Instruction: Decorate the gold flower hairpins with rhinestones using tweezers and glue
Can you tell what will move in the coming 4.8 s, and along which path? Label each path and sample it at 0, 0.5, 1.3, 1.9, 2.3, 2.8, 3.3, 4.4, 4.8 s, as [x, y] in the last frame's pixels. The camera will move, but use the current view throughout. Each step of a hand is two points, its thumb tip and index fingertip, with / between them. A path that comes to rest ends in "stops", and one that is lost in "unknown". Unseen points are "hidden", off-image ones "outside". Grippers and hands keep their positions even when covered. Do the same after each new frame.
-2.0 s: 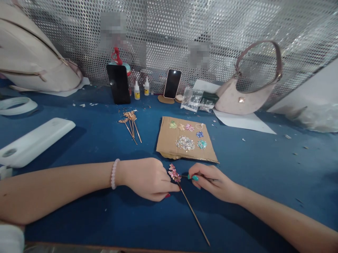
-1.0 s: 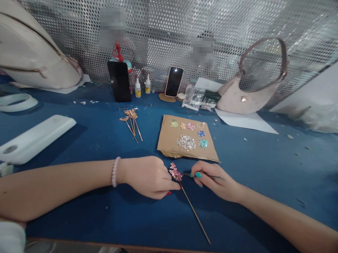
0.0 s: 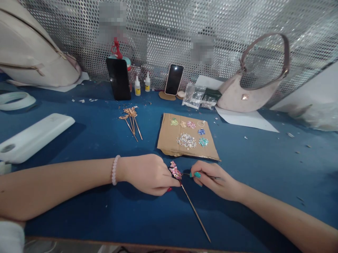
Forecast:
metal tweezers: [202, 176] [202, 174] [201, 176] [202, 176] [202, 176] [203, 175] [210, 164] [205, 168] [198, 173]
left hand: [170, 186]/[179, 186] [170, 186]/[179, 186] [169, 186]/[178, 186] [170, 184]/[181, 185] [169, 184]/[181, 184] [170, 185]/[181, 184] [172, 181]/[181, 172] [174, 182]/[184, 176] [175, 182]/[183, 177]
right hand: [195, 172]/[195, 180] [195, 170]/[196, 178] [195, 171]/[195, 180] [196, 173]/[196, 181] [196, 173]/[195, 181] [197, 171]/[197, 179] [203, 161]/[204, 165] [201, 164]/[200, 168] [199, 169]/[197, 169]

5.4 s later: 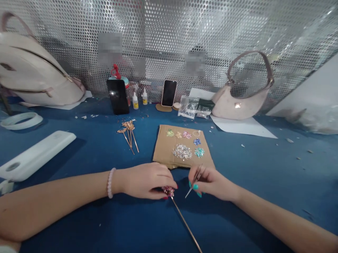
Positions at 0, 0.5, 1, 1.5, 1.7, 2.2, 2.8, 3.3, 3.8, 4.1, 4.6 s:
metal tweezers: [194, 183] [201, 184] [200, 181] [199, 181] [200, 185] [198, 190] [197, 190] [195, 186] [196, 181] [188, 188] [181, 188]
right hand: [191, 185]/[192, 185] [197, 184]/[205, 196] [197, 188]/[200, 201] [195, 186]/[195, 193] [192, 196]/[194, 194] [191, 196]/[193, 198] [188, 194]/[192, 201] [190, 191]/[187, 189] [194, 182]/[194, 182] [192, 186]/[186, 190] [190, 185]/[184, 189]

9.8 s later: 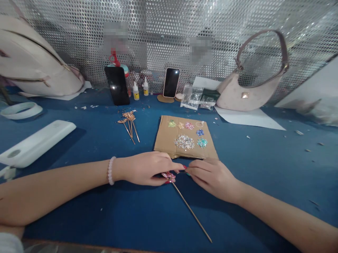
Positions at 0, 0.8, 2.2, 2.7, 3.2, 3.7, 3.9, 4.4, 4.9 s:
pink rhinestone flower hairpin: [171, 179] [171, 178] [162, 174] [157, 139] [152, 142] [165, 154] [166, 154] [171, 161] [176, 170]
metal tweezers: [185, 172] [186, 182] [189, 175] [191, 166] [191, 167] [190, 167] [190, 168] [197, 163] [191, 183]
left hand: [171, 180]/[185, 173] [170, 182]/[181, 174] [161, 177]/[179, 165] [156, 134]/[160, 129] [156, 134]/[158, 132] [160, 149]/[166, 139] [158, 145]/[163, 140] [155, 169]/[148, 171] [162, 174]/[155, 176]
right hand: [192, 173]/[186, 174] [193, 180]/[185, 179] [195, 174]/[187, 172] [196, 167]/[189, 165] [195, 167]/[188, 165] [195, 167]/[188, 165] [195, 167]/[188, 166] [204, 166]/[193, 162] [194, 173]/[192, 177]

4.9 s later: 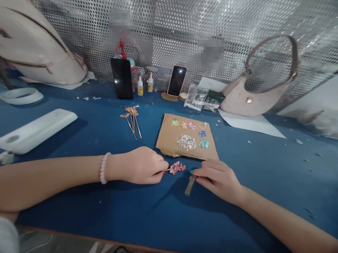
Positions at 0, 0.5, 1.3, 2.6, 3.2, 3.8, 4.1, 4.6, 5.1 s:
pink rhinestone flower hairpin: [176, 168] [175, 168] [175, 168] [175, 168] [176, 168] [176, 168] [176, 168] [170, 168] [166, 163]
metal tweezers: [191, 182] [192, 171] [193, 174] [193, 173] [193, 175] [192, 173] [193, 174] [196, 170] [201, 163]
left hand: [162, 171]/[155, 173] [162, 171]/[154, 173] [163, 171]/[155, 173] [163, 171]/[155, 173] [163, 172]/[155, 173] [163, 171]/[155, 173] [162, 171]/[155, 173] [150, 170]/[150, 173] [137, 159]/[140, 165]
right hand: [196, 173]/[193, 177] [196, 172]/[191, 173] [199, 172]/[196, 179] [197, 172]/[198, 180] [198, 172]/[198, 181] [197, 172]/[197, 180] [197, 173]/[197, 181] [199, 169]/[201, 174] [202, 162]/[202, 166]

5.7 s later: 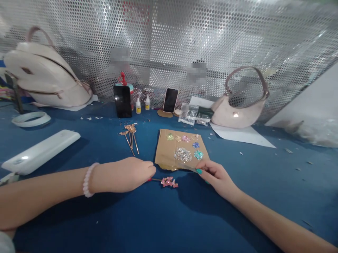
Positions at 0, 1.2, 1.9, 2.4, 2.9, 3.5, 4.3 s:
pink rhinestone flower hairpin: [167, 182] [170, 183] [170, 183] [170, 183] [170, 182] [169, 186] [170, 188]
metal tweezers: [195, 170] [193, 172] [214, 149] [212, 154] stops
white glue bottle with yellow label: [138, 106] [139, 103] [166, 156] [180, 189] [186, 163] [184, 170] [182, 175]
left hand: [146, 175]/[144, 181] [149, 108]/[147, 105] [158, 166]/[174, 166] [164, 202]/[192, 209] [155, 183]/[163, 181] [154, 178]/[159, 182] [156, 179]/[160, 182]
right hand: [195, 169]/[198, 175] [196, 171]/[196, 177] [219, 152]/[220, 156] [179, 220]/[174, 186] [187, 171]/[183, 162] [189, 166]/[187, 167] [188, 167]/[188, 174]

